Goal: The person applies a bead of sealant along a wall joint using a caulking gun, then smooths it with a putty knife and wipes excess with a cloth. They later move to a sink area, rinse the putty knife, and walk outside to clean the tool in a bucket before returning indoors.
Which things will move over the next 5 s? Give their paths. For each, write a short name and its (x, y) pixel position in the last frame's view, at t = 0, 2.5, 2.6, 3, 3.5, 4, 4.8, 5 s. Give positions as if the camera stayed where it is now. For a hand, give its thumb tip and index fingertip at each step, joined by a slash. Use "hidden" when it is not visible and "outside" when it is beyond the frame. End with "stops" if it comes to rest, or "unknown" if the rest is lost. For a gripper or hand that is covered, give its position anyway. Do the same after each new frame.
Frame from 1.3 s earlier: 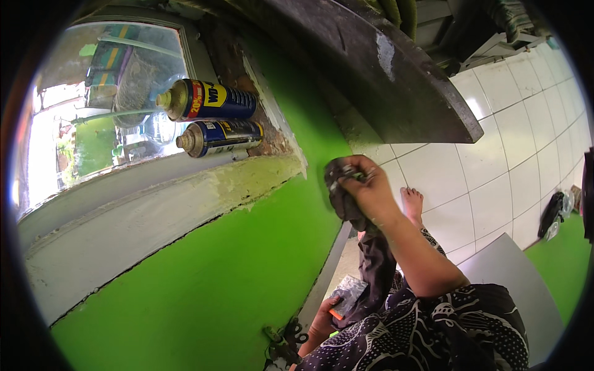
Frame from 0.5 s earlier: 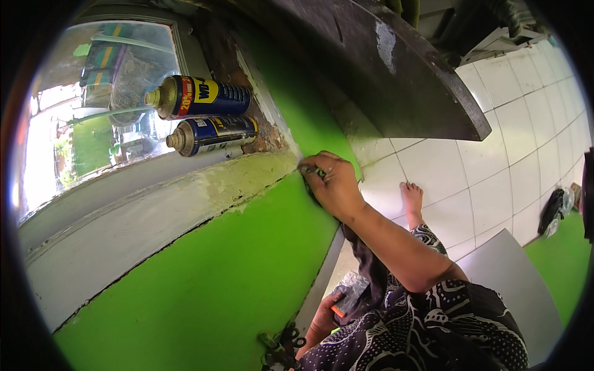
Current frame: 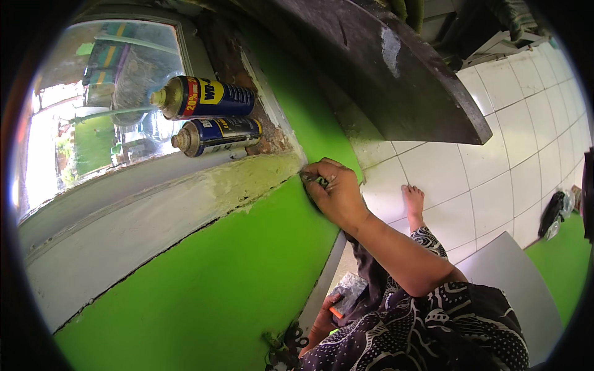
dark cloth rag: (368, 263) (357, 223) (368, 231) (362, 224) (383, 252) (379, 283) (383, 262) (368, 217)
metal putty scraper with orange grip: (347, 295) hidden (344, 296) (345, 298) (341, 290) (350, 293) (293, 333) (284, 339)
right hand: (312, 180)/(309, 170) (284, 219)/(267, 197) (295, 214)/(283, 194) (277, 229)/(261, 209) (409, 191)/(413, 191) (389, 237)/(389, 231) (377, 257)/(383, 232) (362, 215)/(366, 192)

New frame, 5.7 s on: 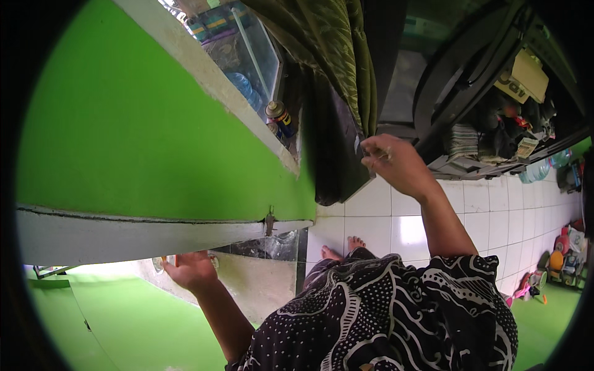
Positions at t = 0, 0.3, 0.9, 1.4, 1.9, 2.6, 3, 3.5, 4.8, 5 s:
metal putty scraper with orange grip: (169, 262) hidden hidden hidden hidden hidden hidden hidden (190, 321) (194, 315)
dark wooden board: (338, 153) (338, 153) (338, 153) (338, 153) (338, 153) (348, 147) (346, 146) (342, 145) (296, 171) (298, 169)
left hand: (163, 258)/(172, 234) (169, 233)/(169, 214) (166, 226)/(172, 210) unknown
right hand: (367, 162)/(368, 146) (379, 166)/(380, 150) (383, 149)/(387, 138) (385, 168)/(389, 159) (383, 151)/(388, 144) (355, 163)/(365, 174) (359, 172)/(368, 172) (363, 169)/(370, 169) (286, 192)/(307, 161) (290, 173)/(308, 161)

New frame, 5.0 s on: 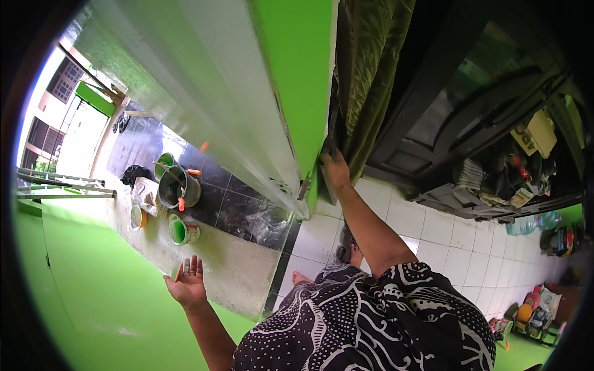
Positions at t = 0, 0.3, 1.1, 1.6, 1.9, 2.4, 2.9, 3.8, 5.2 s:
metal putty scraper with orange grip: (177, 273) (183, 269) (198, 284) (176, 274) (174, 264) (156, 229) (141, 213) (162, 130) (152, 190)
dark wooden board: (329, 153) (322, 166) hidden hidden hidden hidden hidden hidden hidden
left hand: (164, 275)/(181, 260) (168, 272)/(182, 255) (190, 286)/(206, 276) (168, 276)/(181, 264) (167, 267)/(180, 255) (150, 229)/(163, 223) (135, 211)/(149, 209) (161, 131)/(167, 134) (153, 186)/(155, 182)
right hand: (322, 154)/(338, 151) (324, 166)/(328, 162) (324, 245)/(329, 240) (306, 225)/(321, 208) (310, 222)/(321, 224) (324, 246)/(336, 236) (202, 204)/(211, 195) (167, 123)/(169, 125) (154, 144)/(158, 143)

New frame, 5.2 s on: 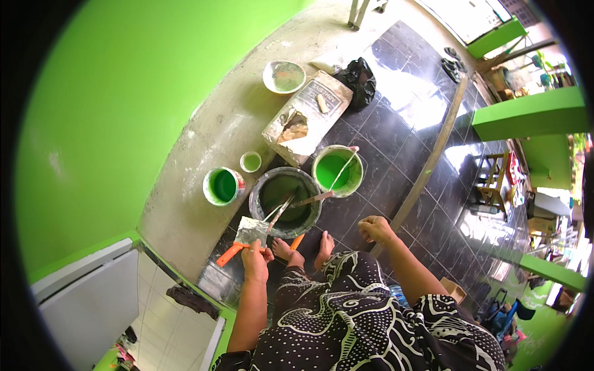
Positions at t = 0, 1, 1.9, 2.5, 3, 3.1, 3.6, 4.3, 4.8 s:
metal putty scraper with orange grip: (251, 233) (273, 302) (227, 359) outside outside outside outside outside outside
left hand: (257, 240)/(263, 245) (278, 305)/(285, 304) (229, 363)/(233, 360) outside outside outside outside outside outside
right hand: (360, 222)/(360, 226) (396, 153)/(398, 153) (326, 229)/(331, 228) (255, 209)/(261, 207) (103, 292)/(101, 284) (109, 289)/(107, 280) (110, 285)/(110, 275) (120, 334)/(119, 328) (123, 346)/(120, 342)

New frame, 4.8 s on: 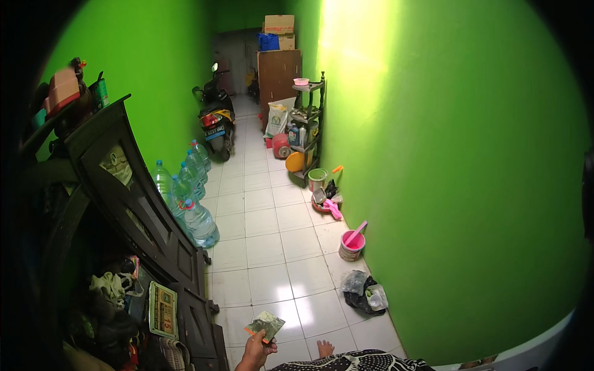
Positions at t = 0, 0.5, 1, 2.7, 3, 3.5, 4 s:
metal putty scraper with orange grip: (265, 326) (232, 255) (244, 167) (270, 123) (272, 119) (279, 125) (287, 134)
left hand: (263, 330)/(272, 333) (227, 257)/(234, 260) (241, 169)/(246, 173) (268, 122)/(269, 125) (270, 118)/(269, 120) (276, 123)/(275, 126) (284, 132)/(282, 135)
right hand: (387, 367)/(393, 369) (349, 238)/(351, 241) (358, 243)/(363, 247) (308, 168)/(308, 172) (272, 179)/(271, 184) (248, 177)/(246, 181) (234, 198)/(232, 201)

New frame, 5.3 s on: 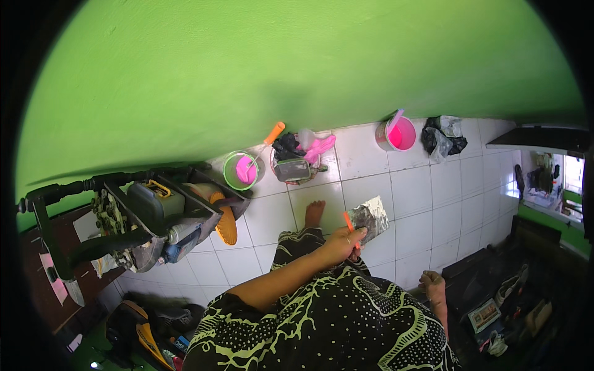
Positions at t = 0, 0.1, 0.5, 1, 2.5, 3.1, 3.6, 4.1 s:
metal putty scraper with orange grip: (368, 220) (374, 218) (332, 231) (306, 222) (316, 227) (317, 232) (319, 231) (324, 226)
paint roller with orange handle: (265, 144) (265, 144) (265, 144) (265, 144) (265, 144) (298, 148) (299, 155) (290, 157)
left hand: (365, 231)/(362, 245) (372, 228)/(368, 243) (336, 233)/(341, 241) (309, 225)/(316, 230) (320, 230)/(326, 236) (320, 230)/(327, 236) (321, 231)/(329, 235) (323, 230)/(328, 231)
right hand: (424, 276)/(423, 274) (421, 276)/(421, 274) (439, 265)/(439, 267) (299, 198)/(302, 192) (265, 180)/(270, 178) (256, 168)/(258, 166) (257, 169)/(260, 167) (251, 169)/(252, 168)

